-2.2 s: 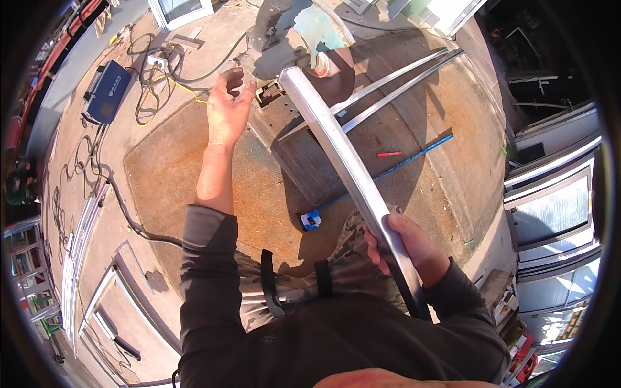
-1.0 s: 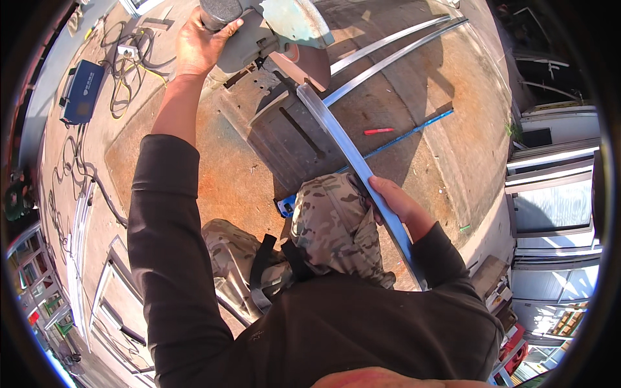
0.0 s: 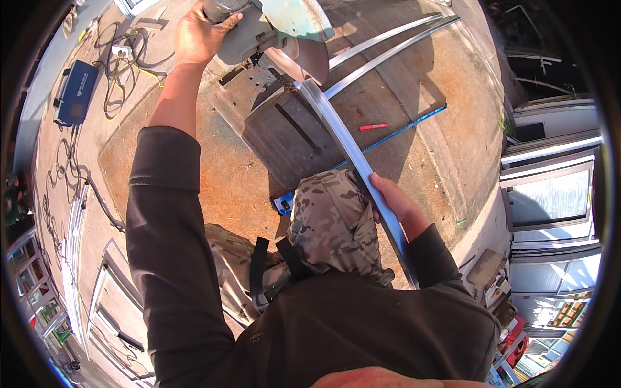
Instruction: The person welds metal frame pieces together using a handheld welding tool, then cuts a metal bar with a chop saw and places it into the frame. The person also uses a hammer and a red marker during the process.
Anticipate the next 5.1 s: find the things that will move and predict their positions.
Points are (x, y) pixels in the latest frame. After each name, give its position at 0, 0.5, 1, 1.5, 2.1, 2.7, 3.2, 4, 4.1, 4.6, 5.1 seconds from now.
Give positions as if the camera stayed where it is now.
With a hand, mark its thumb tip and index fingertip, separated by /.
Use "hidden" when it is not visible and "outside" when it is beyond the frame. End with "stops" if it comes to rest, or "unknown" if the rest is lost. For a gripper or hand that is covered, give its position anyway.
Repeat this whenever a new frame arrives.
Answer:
square metal bar: (363, 169) (361, 173) (358, 172) (358, 171) (364, 170) (362, 174) (360, 176) (363, 177) (364, 176) (361, 179) (393, 174)
right hand: (373, 171)/(360, 189) (369, 177)/(361, 195) (366, 175)/(357, 196) (368, 176)/(359, 199) (377, 178)/(367, 199) (374, 181)/(365, 200) (364, 185)/(360, 194) (363, 189)/(359, 194) (361, 190)/(361, 194) (356, 192)/(362, 193) (388, 189)/(390, 194)

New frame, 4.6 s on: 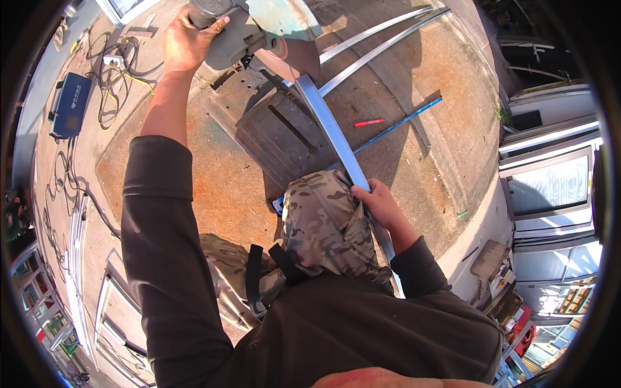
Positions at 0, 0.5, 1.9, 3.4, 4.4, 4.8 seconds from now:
square metal bar: (356, 175) (388, 168) (379, 156) (501, 143) (419, 212) (235, 386)
left hand: (226, 20)/(209, 16) (220, 19)/(200, 18) (209, 19)/(192, 12) (199, 11)/outside (324, 324)/(311, 313) outside
right hand: (352, 188)/(358, 189) (383, 183)/(386, 189) (374, 166)/(376, 174) (505, 140)/(484, 145) (504, 174)/(468, 180) (227, 360)/(241, 349)

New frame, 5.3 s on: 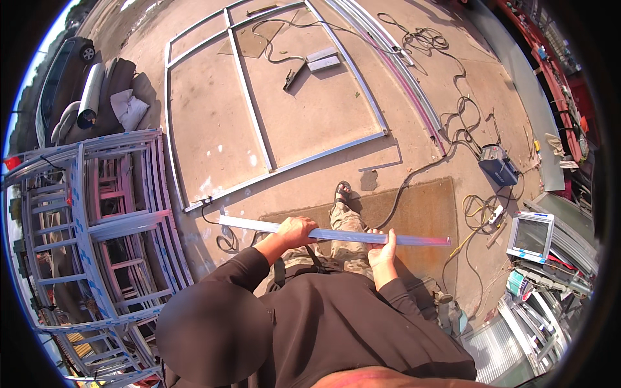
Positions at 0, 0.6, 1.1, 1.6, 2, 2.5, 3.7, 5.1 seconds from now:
square metal bar: (335, 235) (300, 119) (285, 51) (239, 66) (233, 75) (246, 48) (285, 52) (286, 51)
black welding electrode holder: (293, 77) (293, 77) (293, 77) (293, 77) (296, 79) (365, 66) (352, 56) (348, 57)
left hand: (315, 242)/(314, 232) (276, 129)/(275, 123) (267, 63)/(265, 61) (229, 79)/(225, 82) (228, 86)/(224, 90) (244, 60)/(241, 63) (284, 52)/(283, 51) (280, 54)/(279, 52)
right hand: (393, 229)/(383, 233) (352, 96)/(346, 105) (314, 33)/(310, 42) (301, 77)/(300, 76) (303, 77)/(303, 76) (367, 75)/(373, 74) (348, 67)/(350, 68) (343, 67)/(345, 69)

